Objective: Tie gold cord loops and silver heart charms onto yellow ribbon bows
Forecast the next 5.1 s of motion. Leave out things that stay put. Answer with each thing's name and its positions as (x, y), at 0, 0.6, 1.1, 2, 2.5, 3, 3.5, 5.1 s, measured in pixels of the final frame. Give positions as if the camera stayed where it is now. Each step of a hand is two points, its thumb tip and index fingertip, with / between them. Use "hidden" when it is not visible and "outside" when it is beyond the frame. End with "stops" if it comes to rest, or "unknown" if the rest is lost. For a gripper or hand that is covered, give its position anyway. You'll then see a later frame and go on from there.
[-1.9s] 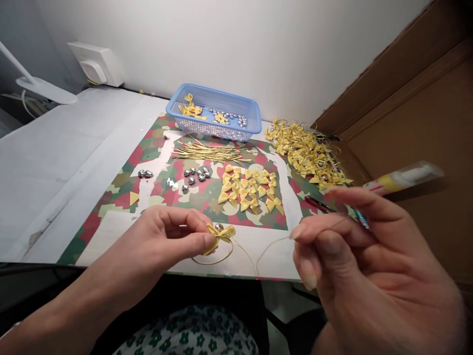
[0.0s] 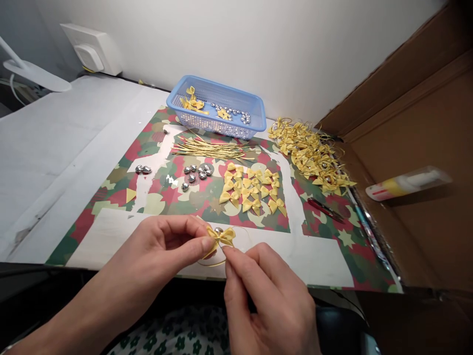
yellow ribbon bow with cord loop and silver charm: (220, 238) (220, 241) (220, 240) (221, 243) (222, 242) (224, 247) (225, 246) (220, 245)
sewing needle with yellow thread: (222, 248) (223, 247) (224, 248) (225, 252) (227, 252) hidden hidden (275, 235)
left hand: (218, 236)/(207, 254) (222, 237)/(214, 254) (222, 238)/(214, 252) (225, 243)/(216, 252) (227, 243)/(215, 255) (224, 249)/(216, 258) (228, 246)/(216, 253) (221, 245)/(207, 255)
right hand: (239, 264)/(221, 251) (237, 261)/(221, 251) (240, 257)/(221, 245) (240, 252)/(224, 262) (239, 255)/(221, 252) (242, 253)/(229, 269) (236, 250)/(229, 261) (288, 228)/(273, 222)

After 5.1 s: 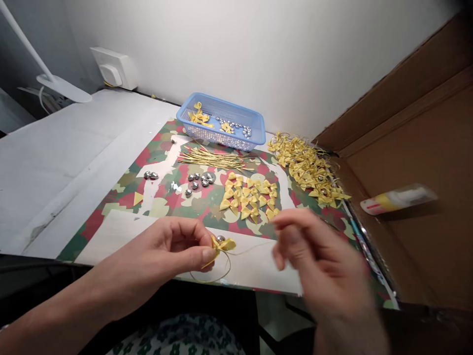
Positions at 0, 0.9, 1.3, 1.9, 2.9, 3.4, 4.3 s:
yellow ribbon bow with cord loop and silver charm: (221, 247) (219, 243) (221, 240) (221, 247) (224, 241) (219, 227) (215, 236)
sewing needle with yellow thread: (272, 240) (243, 252) (231, 257) (239, 242) (227, 244) (221, 245) hidden
left hand: (222, 246)/(209, 255) (220, 231)/(225, 222) (211, 233)/(222, 237) (208, 239)/(216, 248) (213, 238)/(219, 245) (212, 231)/(219, 245) (216, 234)/(210, 252)
right hand: (284, 233)/(270, 228) (224, 235)/(224, 264) (232, 253)/(237, 272) (245, 230)/(241, 249) (231, 238)/(225, 251) (229, 253)/(215, 269) (235, 229)/(225, 236)

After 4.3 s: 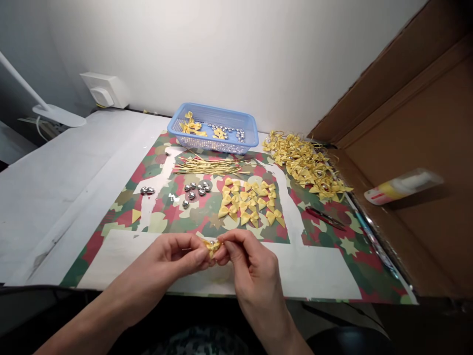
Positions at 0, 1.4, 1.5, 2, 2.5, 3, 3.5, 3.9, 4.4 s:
yellow ribbon bow with cord loop and silver charm: (212, 248) (211, 250) (210, 250) (211, 244) (215, 249) (216, 246) (233, 242) (211, 253) (207, 269)
sewing needle with yellow thread: hidden hidden hidden hidden (241, 232) (279, 226) (283, 232) (237, 263) (194, 245)
left hand: (214, 246)/(209, 264) (213, 236)/(209, 254) (211, 231)/(203, 251) (224, 250)/(216, 262) (217, 239)/(206, 257) (206, 239)/(200, 252) (197, 234)/(205, 239) (191, 229)/(177, 247) (191, 228)/(183, 260)
right hand: (233, 238)/(223, 247) (223, 248)/(213, 248) (226, 247)/(214, 251) (223, 245)/(209, 241) (261, 208)/(262, 216) (297, 209)/(302, 212) (312, 216)/(315, 218) (247, 233)/(242, 230) (207, 265)/(212, 278)

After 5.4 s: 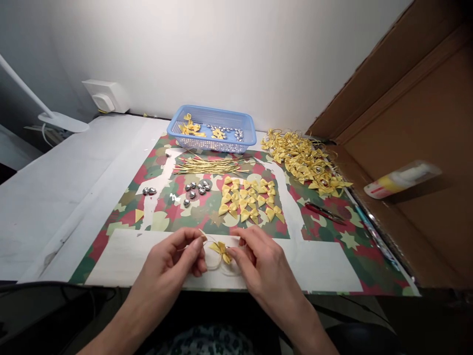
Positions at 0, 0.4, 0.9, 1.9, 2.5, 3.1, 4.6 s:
yellow ribbon bow with cord loop and silver charm: (222, 251) (223, 254) (220, 245) (216, 262) (215, 256) (205, 241) (228, 240)
thread snips with red handle: (325, 212) (325, 212) (325, 212) (325, 212) (325, 212) (325, 212) (331, 233)
sewing needle with yellow thread: (209, 240) (240, 251) (237, 249) (230, 254) (232, 257) (289, 234) (305, 251)
left hand: (210, 236)/(208, 244) (201, 225)/(197, 236) (207, 231)/(181, 256) (215, 259)/(217, 265) (213, 255)/(212, 265) (199, 236)/(200, 248) (225, 235)/(239, 232)
right hand: (234, 245)/(228, 239) (250, 247)/(244, 258) (248, 243)/(244, 259) (242, 250)/(236, 266) (249, 254)/(243, 275) (309, 235)/(303, 247) (338, 235)/(334, 229)

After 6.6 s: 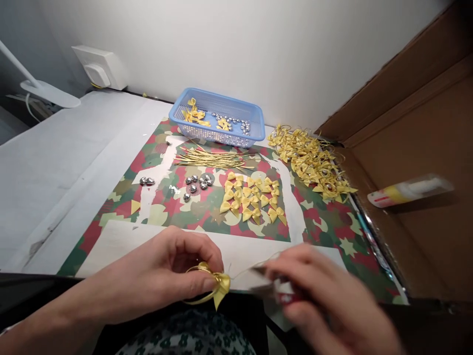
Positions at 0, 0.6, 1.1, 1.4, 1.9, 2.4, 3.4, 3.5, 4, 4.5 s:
yellow ribbon bow with cord loop and silver charm: (218, 283) (214, 271) (216, 266) (223, 251) (253, 243) (259, 222) (269, 252) (266, 254) (254, 233) (255, 211)
thread snips with red handle: (270, 286) (243, 278) (252, 269) (319, 227) (311, 231) stops
sewing needle with yellow thread: (262, 261) (256, 247) (257, 246) (287, 250) hidden hidden hidden hidden hidden hidden
left hand: (220, 279)/(215, 286) (218, 268)/(219, 273) (219, 265)/(222, 265) (217, 248)/(225, 233) (244, 235)/(251, 233) (256, 238)/(243, 221) (232, 240)/(260, 268) (227, 245)/(257, 275) (210, 216)/(241, 232) (236, 202)/(251, 196)
right hand: (274, 300)/(258, 282) (249, 280)/(229, 285) (263, 270)/(243, 266) (320, 226)/(320, 218) (279, 252)/(275, 238) (273, 232)/(255, 232) (298, 291)/(303, 251) (282, 293)/(306, 256) (268, 235)/(267, 241) (254, 235)/(260, 247)

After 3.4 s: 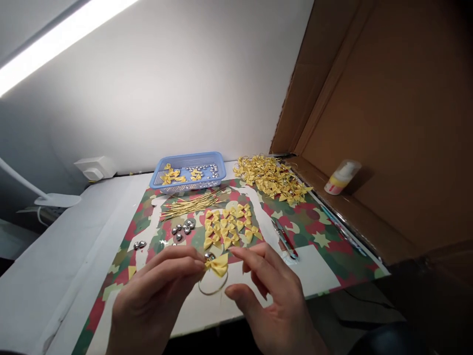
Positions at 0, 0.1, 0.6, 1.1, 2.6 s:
yellow ribbon bow with cord loop and silver charm: (215, 264) (214, 267) (210, 256) (211, 239) (218, 248)
left hand: (192, 266)/(202, 275) (190, 270)/(201, 280) (184, 255)/(198, 257) (199, 237)/(203, 230) (215, 246)/(214, 239)
right hand: (228, 282)/(228, 255) (223, 288)/(227, 257) (219, 253)/(214, 257) (214, 257)/(216, 264) (226, 247)/(218, 255)

